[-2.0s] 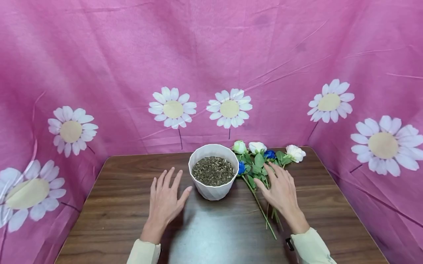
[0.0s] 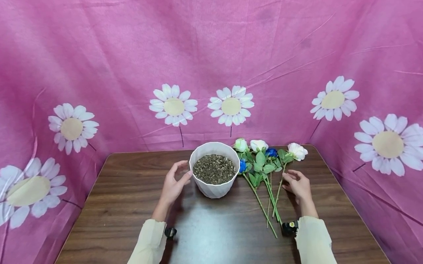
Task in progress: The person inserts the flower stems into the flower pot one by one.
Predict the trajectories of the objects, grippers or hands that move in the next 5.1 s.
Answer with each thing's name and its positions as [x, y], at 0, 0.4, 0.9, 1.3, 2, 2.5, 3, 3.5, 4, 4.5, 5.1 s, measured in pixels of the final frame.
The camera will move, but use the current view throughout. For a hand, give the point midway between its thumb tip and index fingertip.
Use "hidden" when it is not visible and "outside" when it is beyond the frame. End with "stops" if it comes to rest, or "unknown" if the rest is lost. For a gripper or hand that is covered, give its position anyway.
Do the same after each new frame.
pale pink rose: [286, 164] [286, 164] [285, 166] [285, 166] [288, 166] [293, 161] [297, 156] [300, 150] [297, 143] [298, 135] [285, 131]
right hand: [292, 173] [289, 174] [288, 176] [290, 176] [290, 173] [296, 166] [299, 162] [301, 155] [299, 148] [298, 140] [285, 137]

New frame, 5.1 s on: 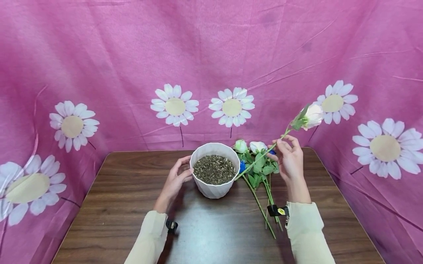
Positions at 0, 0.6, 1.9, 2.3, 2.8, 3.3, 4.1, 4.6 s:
pale pink rose: [286, 133] [275, 128] [243, 113] [232, 114] [217, 119] [208, 120] [203, 128] [208, 126]
right hand: [285, 139] [275, 133] [242, 120] [231, 121] [217, 126] [208, 131] [204, 140] [208, 138]

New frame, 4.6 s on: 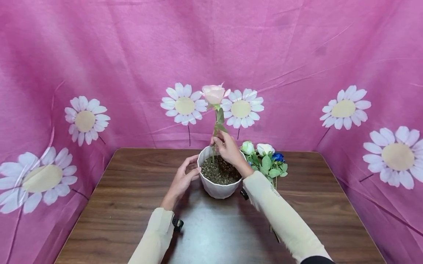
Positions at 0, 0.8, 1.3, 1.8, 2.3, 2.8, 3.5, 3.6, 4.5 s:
pale pink rose: [217, 126] [206, 126] [195, 123] stops
right hand: [216, 138] [214, 141] [227, 142] [247, 142] [269, 149] [285, 164] [287, 179] stops

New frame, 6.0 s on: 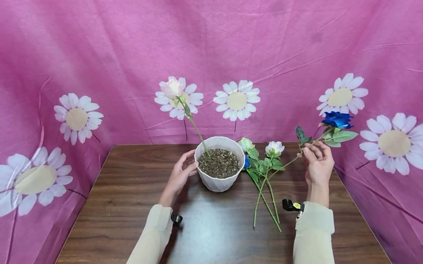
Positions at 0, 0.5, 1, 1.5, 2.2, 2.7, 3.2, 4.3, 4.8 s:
blue rose with brown stem: [317, 140] [323, 135] [326, 129] [322, 121] [307, 110] [281, 109] [258, 109] [235, 113] [227, 115]
right hand: [316, 146] [319, 140] [320, 134] [316, 126] [301, 115] [276, 115] [255, 116] [235, 121] [229, 124]

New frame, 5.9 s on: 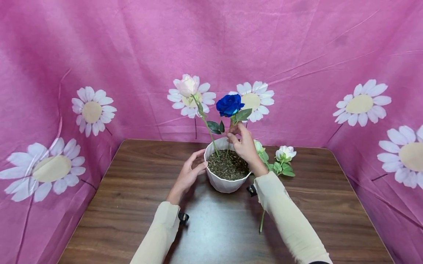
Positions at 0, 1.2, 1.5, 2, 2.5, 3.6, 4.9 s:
white rose: [281, 165] [281, 165] [281, 165] [281, 165] [281, 165] [304, 176] [335, 166]
right hand: [234, 133] [267, 138] [274, 145] [285, 158] [290, 170] [291, 172] [321, 155]

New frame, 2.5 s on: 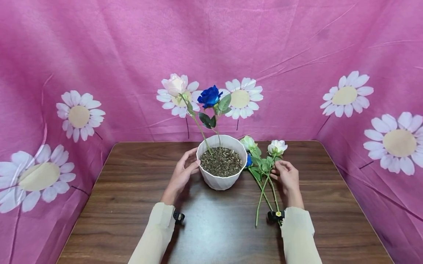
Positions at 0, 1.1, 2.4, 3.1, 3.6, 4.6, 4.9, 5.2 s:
white rose: [272, 166] [283, 164] [307, 150] [315, 133] [316, 117] [270, 107] [258, 103] [250, 104]
right hand: [282, 163] [283, 166] [310, 147] [317, 130] [317, 116] [274, 110] [263, 111] [257, 112]

